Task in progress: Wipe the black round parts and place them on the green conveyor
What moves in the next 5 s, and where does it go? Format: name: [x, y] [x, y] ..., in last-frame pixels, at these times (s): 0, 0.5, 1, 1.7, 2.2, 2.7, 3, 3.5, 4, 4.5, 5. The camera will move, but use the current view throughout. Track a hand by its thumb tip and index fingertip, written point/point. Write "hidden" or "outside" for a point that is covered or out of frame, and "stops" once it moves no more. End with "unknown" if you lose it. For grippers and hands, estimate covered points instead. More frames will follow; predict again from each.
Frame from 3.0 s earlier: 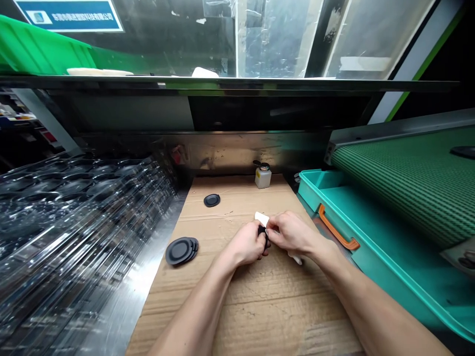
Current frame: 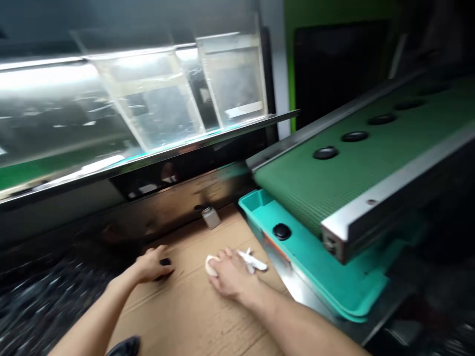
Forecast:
black round part: [325, 152] [326, 150] [265, 171] [194, 280] [198, 277] [197, 277] [195, 280] [195, 277] [197, 274] [195, 287] [199, 278]
cream half-round sponge pad: [212, 265] hidden hidden [200, 270] [189, 269] [192, 263] [193, 271] [201, 278] [191, 293] [194, 284] [202, 290]
left hand: [174, 261]/[171, 244] [333, 144]/[324, 140] [274, 169]/[260, 159] [187, 275]/[190, 265] [184, 275]/[194, 264] [185, 276]/[195, 265] [185, 275]/[194, 267] [183, 275]/[193, 264] [186, 275]/[196, 264] [188, 274]/[198, 265] [191, 273]/[200, 267]

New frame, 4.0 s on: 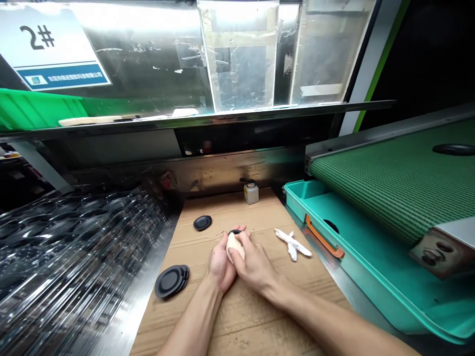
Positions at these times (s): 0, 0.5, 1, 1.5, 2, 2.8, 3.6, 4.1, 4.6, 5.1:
black round part: [235, 234] [231, 244] [237, 239] [240, 238] [239, 241] [237, 241] [235, 238] [229, 236] [237, 238] [242, 243]
cream half-round sponge pad: [235, 246] [239, 241] [244, 248] [246, 250] [251, 247] [241, 229] [258, 224] [277, 241] stops
white twisted cloth: [292, 243] [292, 243] [292, 243] [292, 243] [292, 243] [292, 243] [292, 243] [279, 234] [248, 267] [245, 237]
left hand: [232, 231]/[240, 225] [232, 231]/[242, 226] [236, 230]/[245, 228] [238, 230]/[246, 228] [234, 231]/[242, 227] [232, 231]/[241, 227] [225, 232]/[237, 227] [218, 231]/[230, 225] [233, 232]/[242, 229] [235, 233]/[244, 231]
right hand: [237, 242]/[236, 231] [242, 241]/[236, 234] [247, 244]/[240, 240] [245, 247]/[241, 245] [249, 243]/[246, 243] [244, 232]/[243, 231] [257, 221]/[256, 217] [276, 232]/[273, 232] [240, 244]/[239, 250] [244, 242]/[244, 247]

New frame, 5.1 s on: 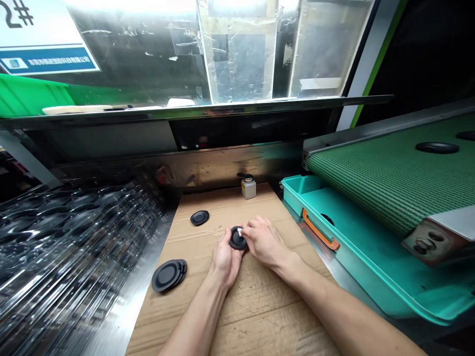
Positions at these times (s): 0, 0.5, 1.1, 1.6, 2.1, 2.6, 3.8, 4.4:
black round part: [237, 238] [234, 233] [235, 238] [234, 236] [226, 234] [227, 237] [231, 231] [235, 236]
cream half-round sponge pad: [273, 236] [273, 236] [273, 236] [273, 236] [256, 236] [234, 222] [249, 223] [248, 224]
white twisted cloth: [240, 232] [240, 235] [240, 237] [237, 229] [287, 232] stops
left hand: [230, 228]/[240, 226] [230, 228]/[238, 225] [228, 229]/[237, 225] [230, 229]/[238, 226] [216, 229]/[227, 223] [220, 229]/[228, 223] [240, 238]/[222, 214] [247, 242]/[227, 214]
right hand: [240, 237]/[240, 242] [239, 237]/[238, 239] [240, 237]/[240, 239] [240, 234]/[240, 236] [255, 238]/[252, 229] [229, 241]/[224, 231] [248, 231]/[246, 228] [248, 232]/[245, 226]

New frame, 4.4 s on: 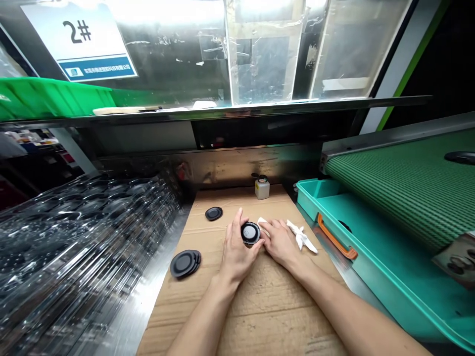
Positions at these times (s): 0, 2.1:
cream half-round sponge pad: [263, 222] [276, 229]
left hand: [261, 240]/[243, 211] [238, 302]/[250, 298]
right hand: [262, 231]/[259, 224] outside

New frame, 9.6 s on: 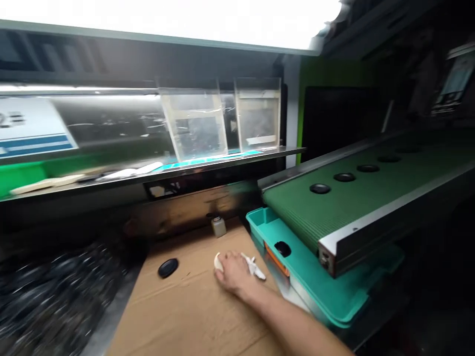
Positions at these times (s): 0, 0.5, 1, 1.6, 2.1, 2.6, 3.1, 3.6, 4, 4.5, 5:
black round part: [320, 188] [320, 184] [228, 243] [199, 285] [199, 285] [198, 286] [199, 283] [203, 287] [199, 290] [202, 290] [203, 285]
cream half-round sponge pad: [218, 262] [221, 264] [223, 266] [207, 275] [201, 272] [202, 275] [208, 287] [211, 300] [202, 290] [204, 281] [211, 287]

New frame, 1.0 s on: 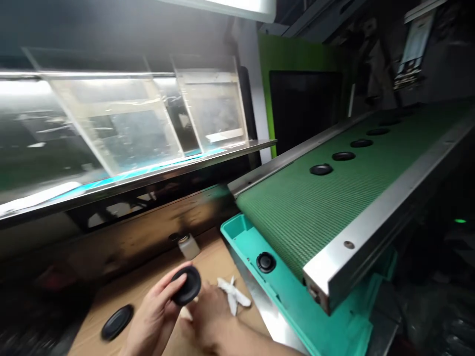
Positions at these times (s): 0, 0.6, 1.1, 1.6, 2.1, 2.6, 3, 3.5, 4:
black round part: [186, 285] outside [151, 353] [151, 354] [151, 349] outside outside outside [157, 352]
cream half-round sponge pad: [186, 313] [153, 346] [145, 343] [148, 345] outside outside outside [154, 351] outside
left hand: [187, 278]/[188, 264] [133, 350]/[146, 340] [135, 344]/[155, 328] [138, 345]/[156, 331] [132, 345]/[151, 330] [137, 349]/[158, 334] [141, 346]/[158, 338] [144, 344]/[162, 330] [145, 343]/[162, 330]
right hand: [182, 325]/[188, 307] outside/[150, 337] outside/[139, 348] outside/[142, 347] outside/[150, 351] outside outside/[144, 352] [153, 352]/[159, 332] outside/[158, 349]

